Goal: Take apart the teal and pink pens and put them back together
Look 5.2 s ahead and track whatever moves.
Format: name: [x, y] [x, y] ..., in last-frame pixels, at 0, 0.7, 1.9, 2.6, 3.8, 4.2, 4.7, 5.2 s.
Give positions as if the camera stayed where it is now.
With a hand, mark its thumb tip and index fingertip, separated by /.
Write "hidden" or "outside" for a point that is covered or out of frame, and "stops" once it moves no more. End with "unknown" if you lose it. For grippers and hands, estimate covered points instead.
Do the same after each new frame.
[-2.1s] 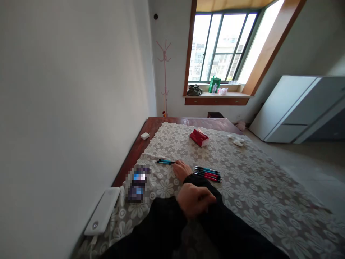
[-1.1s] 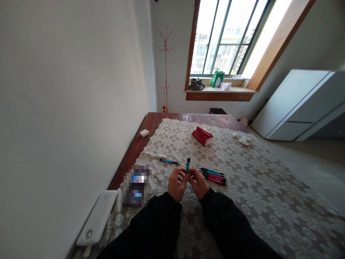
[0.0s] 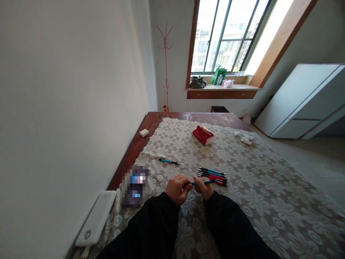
teal pen: [202, 183] [200, 182] [194, 175] [204, 172] [205, 172] [204, 172] [210, 171] [204, 171]
black pen grip and tip: [191, 183] [190, 183] [185, 177] [183, 177] [181, 179] stops
thin pen ink refill: hidden hidden hidden [191, 176] [193, 177] [193, 178] [198, 175] [192, 179]
left hand: [192, 185]/[191, 188] [188, 179]/[190, 187] [190, 179]/[188, 175] [185, 175]/[188, 177] [178, 177]/[183, 177] [185, 183]/[185, 181] [184, 181]/[185, 181] [188, 180]/[188, 180]
right hand: [194, 175]/[200, 191] [194, 175]/[198, 190] [192, 177]/[192, 175] [196, 174]/[198, 170] [196, 172]/[198, 171] [196, 172]/[198, 171] [200, 170]/[203, 169] [196, 172]/[197, 171]

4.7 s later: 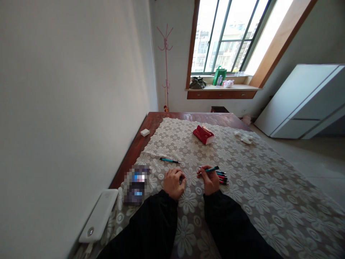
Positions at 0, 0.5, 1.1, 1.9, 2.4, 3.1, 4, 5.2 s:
teal pen: [211, 170] [205, 170] [212, 169] [200, 171] [196, 174] [197, 173] [197, 173] [193, 177]
thin pen ink refill: [198, 174] [193, 178] [199, 173] [189, 180] [188, 180] [189, 184] stops
left hand: [185, 180]/[186, 179] [189, 179]/[188, 178] [188, 183]/[188, 182] [186, 182]/[187, 181] [186, 180]/[187, 179] [183, 181]/[188, 180] [178, 180]/[183, 177] [187, 175]/[186, 173]
right hand: [201, 169]/[203, 168] [196, 171]/[198, 170] [203, 169]/[204, 168] [193, 174]/[194, 173] [190, 175]/[189, 176] [193, 174]/[190, 176] [193, 174]/[193, 177] [192, 178]/[191, 175]

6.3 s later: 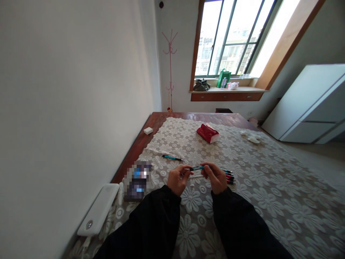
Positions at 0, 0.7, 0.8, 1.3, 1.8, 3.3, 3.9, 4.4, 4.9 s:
teal pen: [198, 168] [196, 171] [196, 171] [199, 169] [185, 165] [186, 176] [186, 177] [188, 174] [184, 172]
thin pen ink refill: [197, 177] [197, 177] [197, 177] [197, 177] [197, 177] [192, 172] [191, 175] hidden hidden
left hand: [191, 172]/[192, 169] [186, 170]/[188, 178] [186, 169]/[187, 179] [181, 166]/[185, 171] [182, 167]/[183, 165] [190, 176]/[195, 174] [193, 179]/[195, 176] [191, 176]/[192, 174] [187, 174]/[189, 173]
right hand: [206, 166]/[202, 165] [206, 167]/[200, 168] [206, 168]/[198, 169] [209, 166]/[202, 166] [197, 172]/[193, 170] [194, 173]/[195, 174] [192, 175]/[194, 176] [195, 174]/[192, 174] [204, 170]/[199, 167]

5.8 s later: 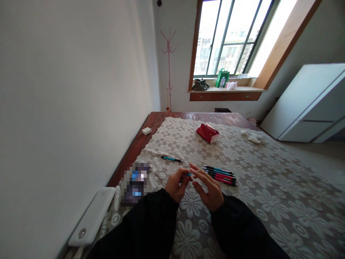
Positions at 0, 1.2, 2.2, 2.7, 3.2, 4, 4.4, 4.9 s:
teal pen: [186, 176] [178, 172] [183, 175] [183, 176] [183, 177] [186, 178] [185, 178] [182, 177]
left hand: [189, 177]/[191, 175] [181, 171]/[182, 168] [185, 173]/[187, 176] [185, 175]/[187, 177] [187, 175]/[188, 176] [190, 178]/[190, 175] [190, 178]/[190, 177] [186, 175]/[186, 174]
right hand: [195, 183]/[190, 170] [198, 176]/[193, 174] [199, 171]/[198, 170] [200, 171]/[199, 171] [197, 173]/[196, 173] [192, 178]/[192, 178] [190, 178]/[192, 178] [188, 181]/[186, 174]

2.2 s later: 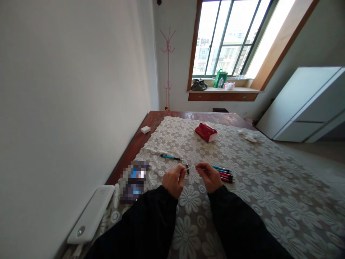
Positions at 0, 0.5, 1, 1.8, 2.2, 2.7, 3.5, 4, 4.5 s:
black pen grip and tip: [188, 169] [188, 169] [188, 169] [188, 169] [188, 169] [185, 167] [194, 169] [199, 166] [200, 165]
left hand: [183, 171]/[184, 173] [183, 172]/[185, 174] [184, 173]/[185, 174] [188, 175]/[187, 173] [188, 175]/[187, 174] [183, 172]/[184, 171] stops
right hand: [197, 168]/[196, 167] [197, 169]/[197, 169] [194, 170]/[193, 170] [189, 175]/[189, 175] [188, 176]/[189, 175] [186, 179]/[183, 172] [195, 171]/[192, 164] [198, 168]/[199, 163] [199, 167]/[201, 163]

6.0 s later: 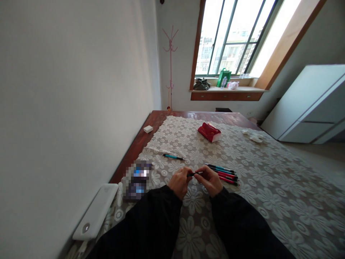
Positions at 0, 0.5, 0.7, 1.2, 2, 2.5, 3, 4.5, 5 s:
teal pen: [190, 175] [192, 180] [192, 177] [195, 179] [197, 185] [197, 184] [197, 183] [193, 183] [193, 182]
black pen grip and tip: [196, 173] [196, 180] [197, 177] [201, 180] [202, 185] [202, 184] [203, 183] [203, 180] [205, 179]
left hand: [190, 178]/[193, 174] [195, 182]/[195, 179] [194, 179]/[194, 180] [193, 179]/[194, 181] [197, 187]/[198, 186] [196, 186]/[196, 185] [196, 185]/[196, 185] [148, 173]/[139, 159] [149, 171]/[140, 159]
right hand: [194, 175]/[197, 174] [196, 175]/[204, 185] [199, 176]/[198, 174] [199, 177]/[204, 185] [198, 186]/[207, 196] [197, 184]/[205, 193] [197, 184]/[200, 190] [200, 179]/[207, 187] [201, 179]/[207, 187]

